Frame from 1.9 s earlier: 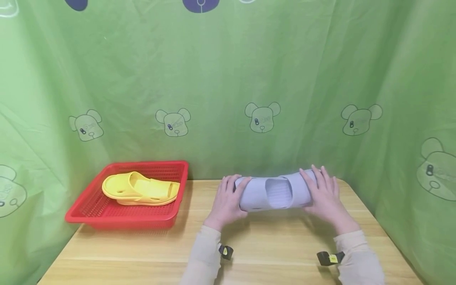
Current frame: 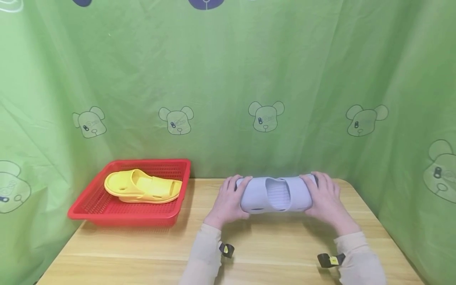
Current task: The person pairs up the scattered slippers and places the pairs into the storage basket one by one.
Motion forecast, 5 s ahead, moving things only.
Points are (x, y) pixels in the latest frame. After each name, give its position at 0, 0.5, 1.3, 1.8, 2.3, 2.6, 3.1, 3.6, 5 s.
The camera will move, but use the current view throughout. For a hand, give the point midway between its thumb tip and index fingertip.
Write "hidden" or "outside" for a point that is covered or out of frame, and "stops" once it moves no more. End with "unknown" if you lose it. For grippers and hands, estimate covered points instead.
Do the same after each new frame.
pair of light purple slippers: (276, 194) (274, 195) (275, 192) (274, 191) (271, 193) (270, 193) (267, 191) (263, 190) (232, 177)
left hand: (261, 195) (261, 195) (263, 192) (265, 189) (262, 191) (261, 190) (258, 190) (254, 188) (222, 177)
right hand: (313, 194) (310, 194) (311, 193) (310, 192) (306, 193) (306, 193) (302, 191) (299, 190) (283, 188)

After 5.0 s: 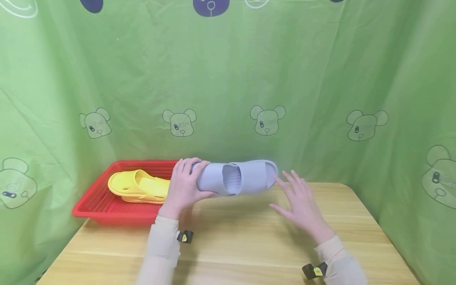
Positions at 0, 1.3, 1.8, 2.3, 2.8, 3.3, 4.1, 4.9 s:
pair of light purple slippers: (233, 178) (190, 166) (175, 166) (160, 167) (151, 168) (145, 171) (135, 178) (131, 188)
left hand: (224, 178) (181, 167) (166, 168) (151, 170) (142, 171) (136, 174) (126, 180) (123, 185)
right hand: (283, 190) (255, 210) (242, 216) (226, 221) (213, 220) (202, 220) unknown

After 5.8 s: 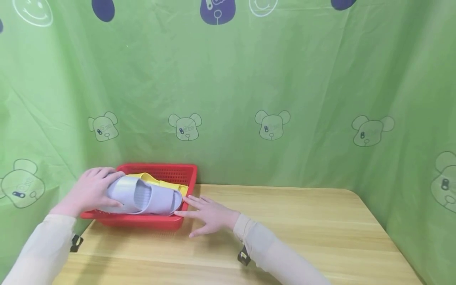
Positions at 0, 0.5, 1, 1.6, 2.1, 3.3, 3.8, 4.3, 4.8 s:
left hand: (137, 189) (143, 189) (141, 191) (141, 190) (144, 189) (141, 177) (137, 179) (135, 181) (135, 184)

